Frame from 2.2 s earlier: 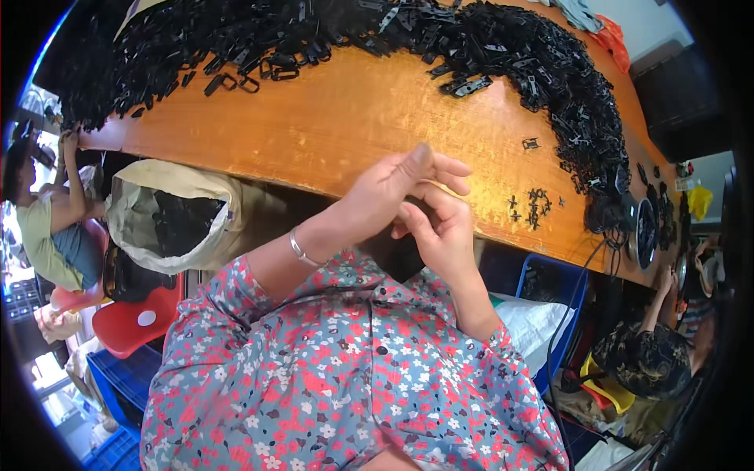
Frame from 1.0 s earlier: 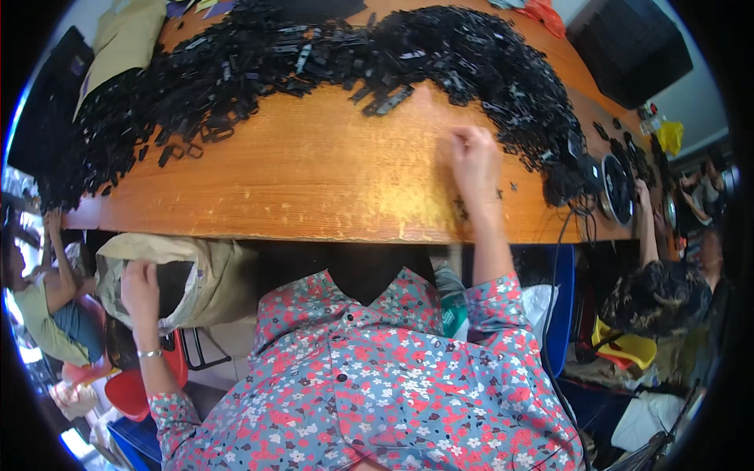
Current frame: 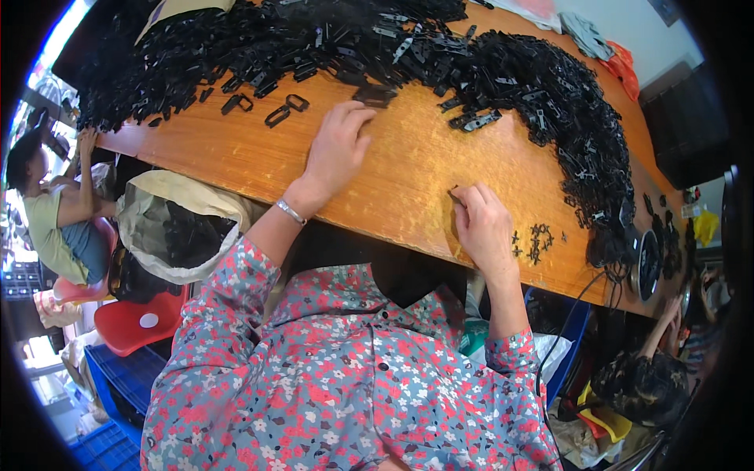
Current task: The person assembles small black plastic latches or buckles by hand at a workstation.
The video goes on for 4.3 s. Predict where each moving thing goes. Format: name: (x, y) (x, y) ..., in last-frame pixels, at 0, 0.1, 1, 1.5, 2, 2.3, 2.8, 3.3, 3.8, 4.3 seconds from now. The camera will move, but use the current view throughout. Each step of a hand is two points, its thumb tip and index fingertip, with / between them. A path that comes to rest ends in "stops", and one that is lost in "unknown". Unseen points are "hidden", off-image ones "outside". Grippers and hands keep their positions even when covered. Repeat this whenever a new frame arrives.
black rectangular latch frame: (360, 122) (380, 149) (417, 184) (412, 185) (427, 193) (468, 206) (457, 216) (456, 214) (452, 204) (432, 209)
small black latch insert: (455, 193) (453, 197) (447, 194) (416, 187) (458, 200) (486, 209) (484, 219) (476, 221) (464, 215) hidden
black plastic latch lever: hidden hidden hidden hidden hidden hidden (467, 119) (459, 144) (446, 181) (423, 191)
bunch of black latch frames: (375, 94) (396, 101) stops
left hand: (367, 138)/(371, 114) (375, 149)/(383, 123) (408, 191)/(415, 171) (404, 191)/(408, 174) (422, 187)/(421, 183) (468, 189)/(466, 187) (445, 136)/(456, 134) (442, 152)/(445, 149) (440, 184)/(446, 166) (433, 210)/(434, 169)
right hand: (463, 206)/(461, 196) (463, 208)/(461, 201) (452, 197)/(456, 192) (424, 183)/(431, 180) (429, 191)/(432, 192) (480, 197)/(459, 198) (474, 210)/(453, 213) (473, 211)/(453, 208) (459, 208)/(458, 192) (419, 213)/(440, 208)

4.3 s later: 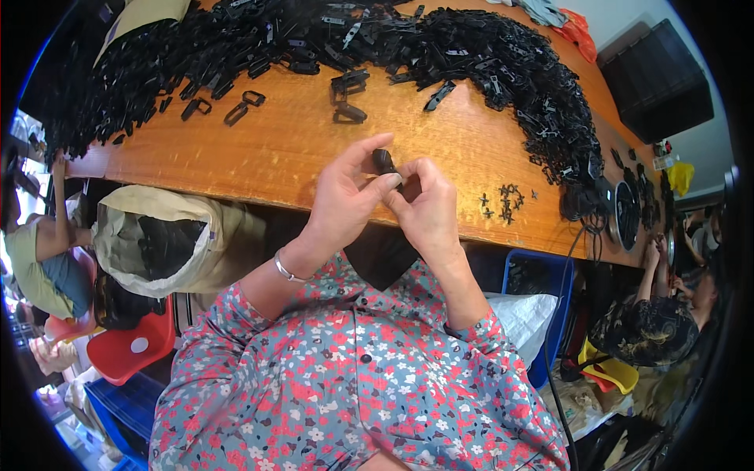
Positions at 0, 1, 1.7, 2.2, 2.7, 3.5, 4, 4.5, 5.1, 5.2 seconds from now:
black rectangular latch frame: (395, 179) (389, 182) (343, 205) (284, 224) hidden hidden hidden hidden hidden hidden
black plastic latch lever: (384, 162) (380, 171) (340, 202) (282, 222) hidden hidden hidden hidden hidden hidden
black rectangular latch frame: (352, 112) (352, 112) (352, 112) (352, 112) (355, 111) (406, 146) (419, 150) (423, 160) stops
small black latch insert: hidden hidden hidden hidden hidden hidden (536, 159) (457, 149) (448, 154) (451, 156)
left hand: (396, 178)/(391, 140) (381, 178)/(384, 159) (322, 146)/(359, 163) (262, 168)/(278, 175) (186, 188)/(182, 186) (383, 115)/(388, 101) (406, 158)/(416, 139) (410, 164)/(423, 141) stops
right hand: (383, 186)/(403, 177) (378, 190)/(390, 177) (343, 217)/(339, 212) (300, 222)/(296, 224) (362, 116)/(371, 113) (422, 144)/(424, 146) (540, 164)/(542, 152) (488, 156)/(489, 147) (458, 162)/(461, 158) (462, 158)/(464, 155)

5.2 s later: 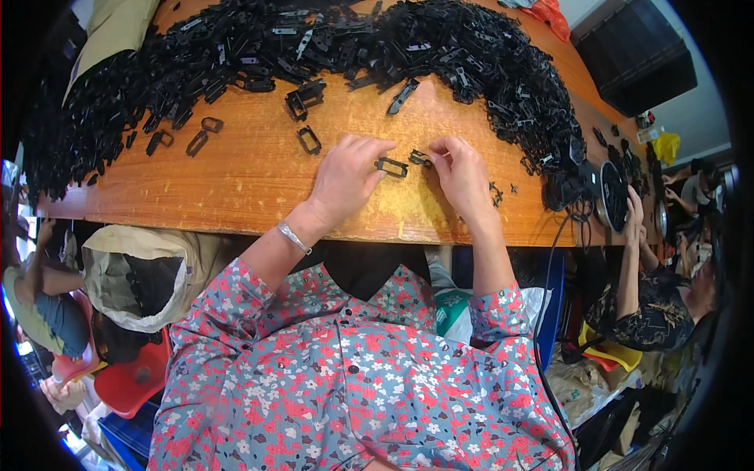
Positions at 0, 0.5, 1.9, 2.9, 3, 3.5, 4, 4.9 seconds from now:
black rectangular latch frame: (391, 167) (390, 169) hidden hidden hidden (409, 176) (413, 179) hidden
small black latch insert: (421, 159) (395, 168) hidden hidden hidden (411, 169) (417, 173) hidden
round steel bowl: (611, 197) (611, 197) (508, 158) (505, 139) (483, 123) (107, 358) (122, 297) (443, 167)
left hand: (378, 174)/(391, 146) (378, 175)/(391, 142) (496, 161)/(485, 150) (460, 150)/(465, 146) (426, 144)/(433, 136) (95, 330)/(91, 303) (97, 289)/(95, 287) (381, 162)/(396, 135)
right hand: (432, 159)/(435, 156) (407, 167)/(408, 160) (393, 185)/(410, 168) (395, 180)/(401, 172) (401, 174)/(405, 161) (420, 169)/(422, 165) (425, 173)/(427, 169) (383, 211)/(384, 210)

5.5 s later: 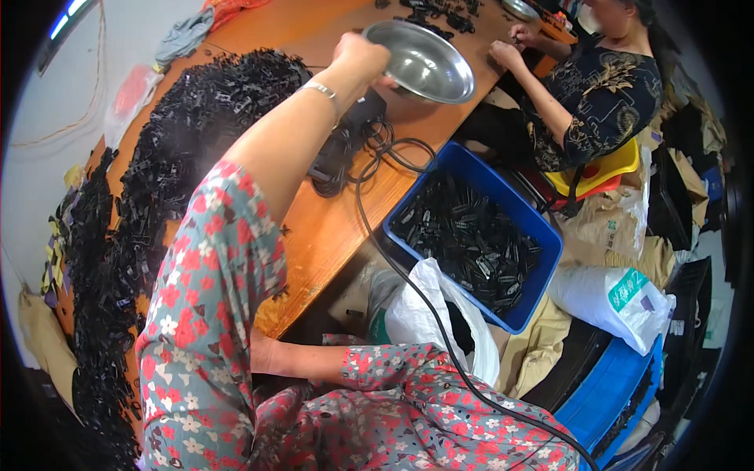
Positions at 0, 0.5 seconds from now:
left hand: (380, 56)/(379, 56) (412, 89)/(416, 83)

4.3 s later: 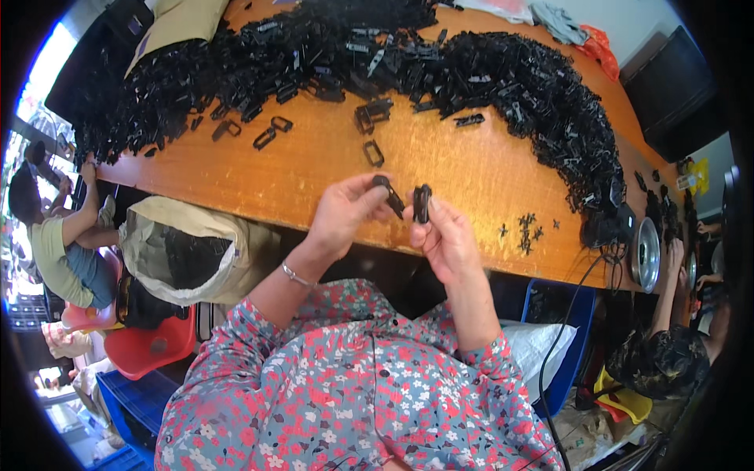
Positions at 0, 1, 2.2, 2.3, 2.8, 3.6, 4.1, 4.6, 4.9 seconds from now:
black rectangular latch frame: (422, 204) (411, 221) (345, 253) (347, 253) hidden hidden hidden hidden hidden
black plastic latch lever: (389, 194) (403, 208) (342, 250) (344, 252) hidden hidden hidden hidden hidden
left hand: (383, 192)/(390, 183) (404, 220)/(407, 190) (320, 191)/(342, 202) (322, 200)/(341, 213) (170, 243)/(170, 249) (389, 232)/(407, 228) (353, 296)/(393, 285) (347, 291)/(386, 277) (371, 257)/(400, 243)
right hand: (436, 201)/(415, 197) (392, 225)/(402, 194) (344, 260)/(342, 259) (347, 259)/(344, 260) (344, 290)/(333, 270) (441, 326)/(446, 326) (396, 297)/(401, 297) (388, 281)/(392, 281) (429, 276)/(433, 277)

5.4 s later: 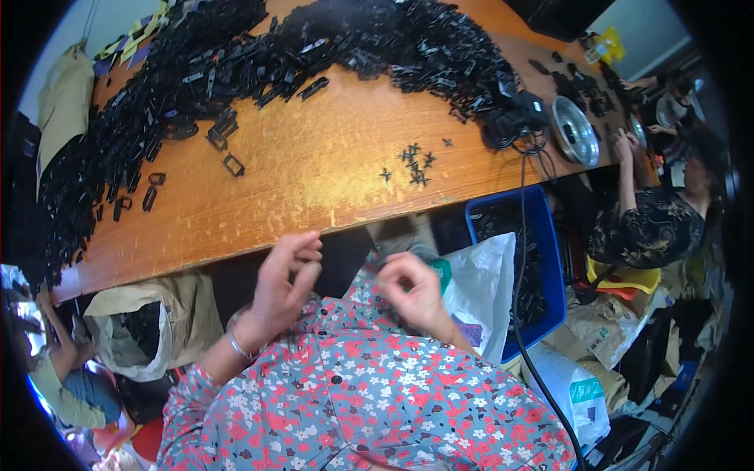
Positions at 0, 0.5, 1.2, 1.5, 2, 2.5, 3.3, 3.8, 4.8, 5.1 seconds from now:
black rectangular latch frame: (233, 165) (233, 165) (233, 165) (233, 165) (222, 173) (254, 193) stops
small black latch insert: hidden hidden hidden hidden (340, 134) (315, 162) (305, 168) (300, 162) (277, 192) (280, 191)
bunch of small black latch inserts: hidden hidden (454, 93) (385, 96) (328, 110) stops
left hand: (310, 265)/(315, 237) (148, 299)/(138, 283) (137, 338)/(128, 329) (149, 267)/(142, 249) (235, 179)/(236, 168) (273, 200)/(267, 188) (273, 204)/(262, 169) (273, 204)/(262, 168) (274, 205)/(258, 160) (272, 203)/(257, 159)
right hand: (382, 282)/(383, 279) (392, 145)/(394, 140) (460, 105)/(470, 95) (402, 114)/(416, 89) (347, 131)/(346, 121) (325, 165)/(324, 160) (314, 160)/(316, 154) (310, 164)/(311, 159) (285, 187)/(271, 184) (289, 186)/(283, 184)

